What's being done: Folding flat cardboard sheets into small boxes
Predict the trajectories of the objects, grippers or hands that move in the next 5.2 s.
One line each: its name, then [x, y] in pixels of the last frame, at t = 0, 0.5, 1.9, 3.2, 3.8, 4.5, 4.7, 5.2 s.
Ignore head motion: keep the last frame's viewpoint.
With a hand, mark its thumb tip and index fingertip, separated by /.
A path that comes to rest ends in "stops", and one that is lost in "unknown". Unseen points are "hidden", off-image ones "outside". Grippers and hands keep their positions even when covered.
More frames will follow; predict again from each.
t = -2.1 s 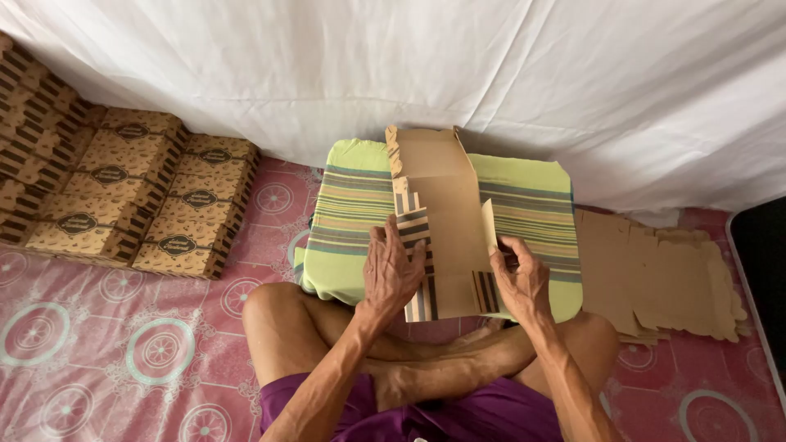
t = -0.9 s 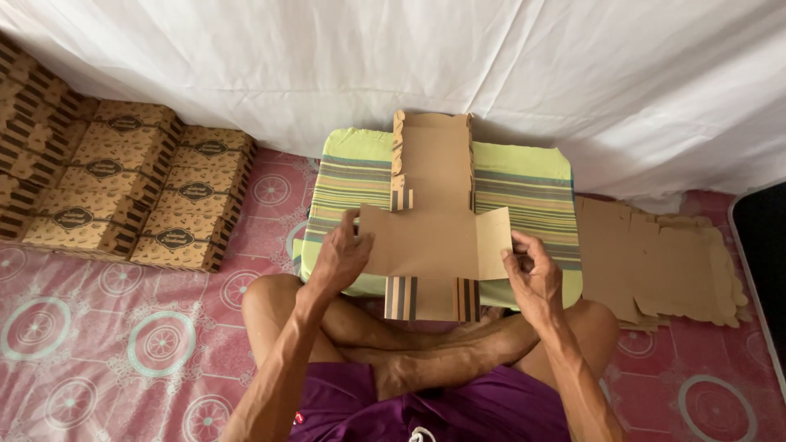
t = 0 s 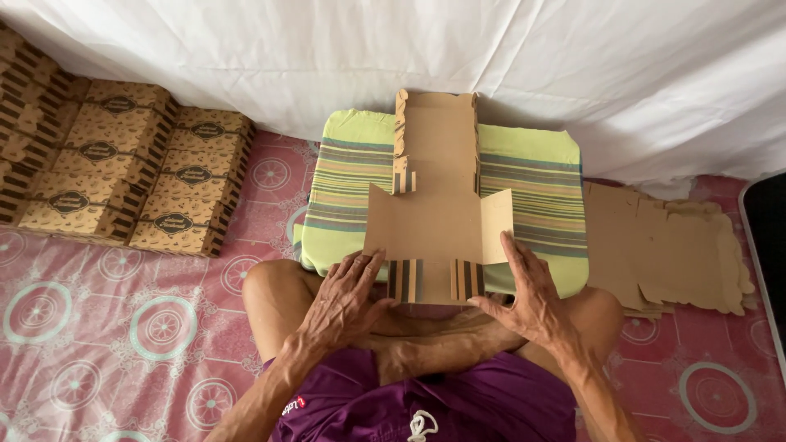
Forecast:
brown cardboard box blank with striped flaps: [437, 201] [438, 200] [452, 185] stops
left hand: [395, 301]/[383, 251] [403, 289]/[387, 245] [439, 229]/[429, 254] [416, 254]/[405, 246] [424, 252]/[412, 247] [426, 243]/[424, 248] [429, 247]/[428, 257] [434, 246]/[432, 256]
right hand: [472, 307]/[503, 234] [463, 306]/[498, 232] [456, 261]/[458, 246] [433, 253]/[433, 241] [437, 250]/[442, 234] [443, 245]/[441, 237] [447, 245]/[438, 240] [442, 249]/[434, 246]

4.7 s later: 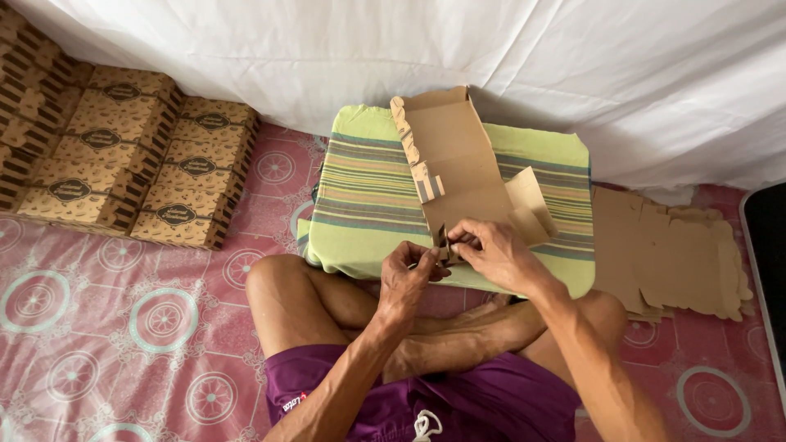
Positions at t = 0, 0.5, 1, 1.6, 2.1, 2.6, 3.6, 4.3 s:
left hand: [438, 248]/[437, 258] [444, 247]/[441, 257] [411, 198]/[408, 207] [429, 138]/[406, 143] [416, 151]/[415, 158] [414, 182]/[413, 191] [427, 206]/[428, 215] [433, 208]/[428, 218]
right hand: [457, 246]/[447, 241] [451, 251]/[442, 247] [453, 228]/[448, 227] [432, 255]/[438, 242] [454, 239]/[451, 230] [434, 211]/[436, 204] [441, 204]/[444, 201] [440, 207]/[441, 204]

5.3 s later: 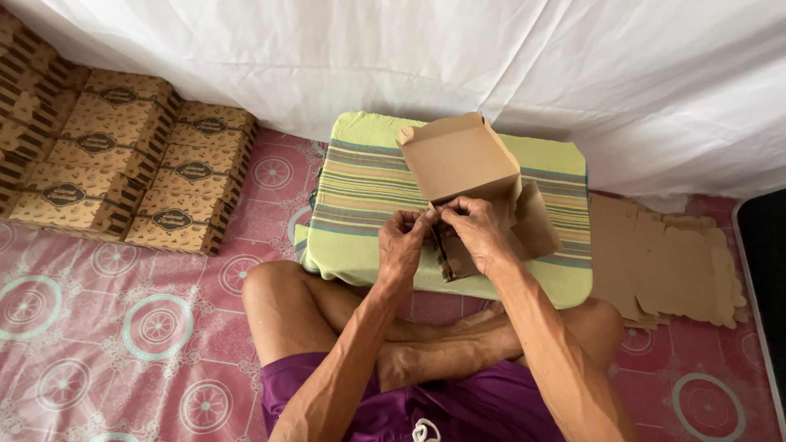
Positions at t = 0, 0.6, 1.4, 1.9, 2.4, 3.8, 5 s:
brown cardboard box blank with striped flaps: [474, 196] [477, 200] [425, 181] stops
left hand: [432, 209]/[427, 221] [446, 215]/[430, 229] [455, 232]/[444, 212] [457, 246]/[449, 235] [458, 244]/[451, 242] [466, 245]/[447, 250] [464, 249]/[451, 253]
right hand: [435, 209]/[434, 212] [448, 213]/[445, 211] [474, 243]/[482, 235] [466, 253]/[472, 244] [465, 250]/[472, 244] [460, 248]/[467, 247] [476, 229]/[472, 236]

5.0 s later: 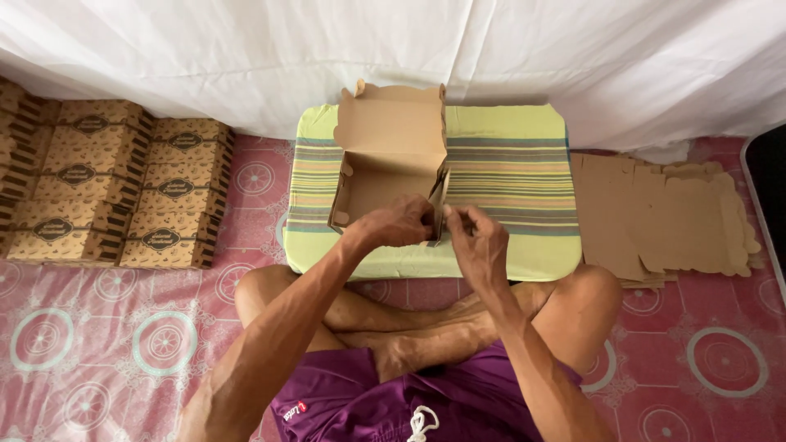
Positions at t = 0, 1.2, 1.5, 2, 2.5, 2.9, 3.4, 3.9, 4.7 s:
brown cardboard box blank with striped flaps: [392, 163] [390, 166] [387, 165] [387, 167] [386, 168] [388, 168] [387, 170] [387, 170] [413, 166]
left hand: [441, 234]/[429, 239] [434, 181]/[428, 185] [429, 184]/[423, 188] [429, 189]/[423, 192] [433, 192]/[428, 195] [431, 182]/[430, 189] [422, 188]/[418, 198] [438, 237]/[414, 236] [401, 244]/[391, 248]
right hand: [447, 211]/[445, 219] [444, 184]/[446, 190] [447, 189]/[452, 197] [441, 189]/[445, 194] [438, 191]/[444, 195] [436, 190]/[441, 199] [455, 197]/[452, 183] [440, 201]/[435, 204] [446, 217]/[447, 218]

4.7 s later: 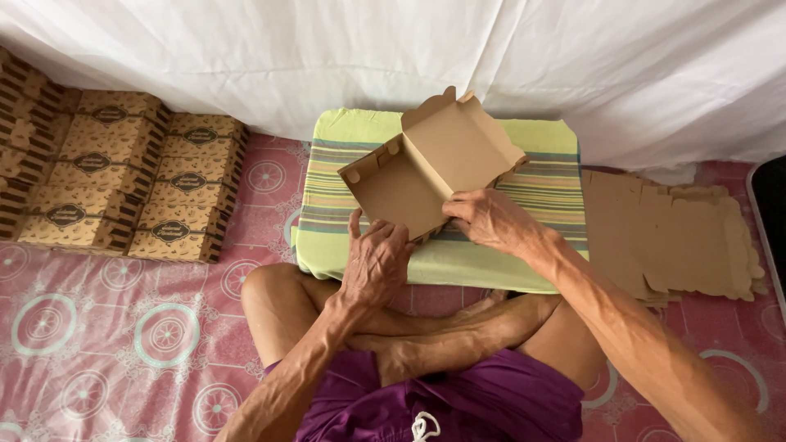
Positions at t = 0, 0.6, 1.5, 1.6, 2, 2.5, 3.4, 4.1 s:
brown cardboard box blank with striped flaps: [427, 169] [429, 169] [437, 185] [435, 185] [435, 183] [433, 184] [431, 182] [424, 182]
left hand: [412, 246]/[402, 249] [415, 248]/[405, 250] [366, 199]/[357, 206] [364, 203]/[359, 207] [357, 198]/[360, 187] [358, 197]/[353, 191] [389, 173]/[378, 173] [379, 189]/[376, 179]
right hand: [456, 222]/[458, 223] [458, 221]/[462, 229] [447, 258]/[442, 247] [431, 275]/[431, 262] [429, 274]/[434, 271] [430, 277]/[434, 273] [438, 275]/[444, 270] [451, 271]/[455, 267]

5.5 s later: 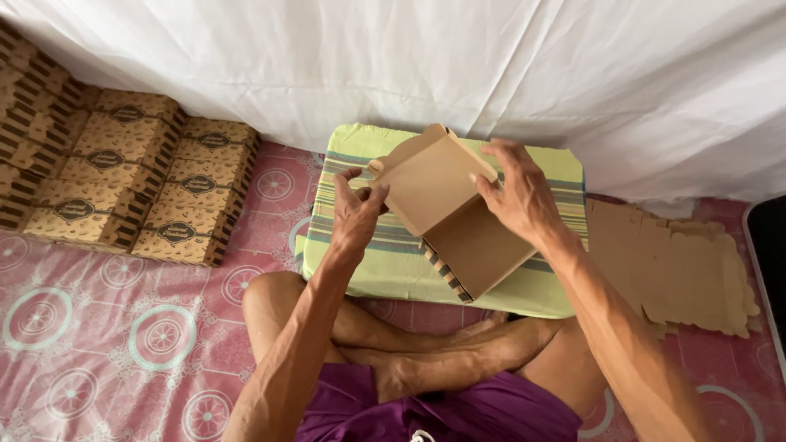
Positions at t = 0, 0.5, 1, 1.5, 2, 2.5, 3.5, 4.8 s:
brown cardboard box blank with striped flaps: [452, 214] [462, 210] [463, 211] [456, 213] [465, 211] [468, 209] [468, 210] [475, 210]
left hand: [390, 183]/[364, 171] [385, 194]/[377, 169] [382, 197]/[390, 172] [383, 193]/[396, 167] [388, 190]/[398, 163] [389, 192]/[387, 200] [394, 189]/[395, 197] [396, 196]/[412, 178]
right hand: [479, 175]/[482, 151] [481, 141]/[471, 124] [473, 117]/[462, 106] [439, 158]/[434, 149] [392, 180]/[395, 180] [396, 177]/[402, 175] [394, 178]/[398, 180] [405, 176]/[407, 181]

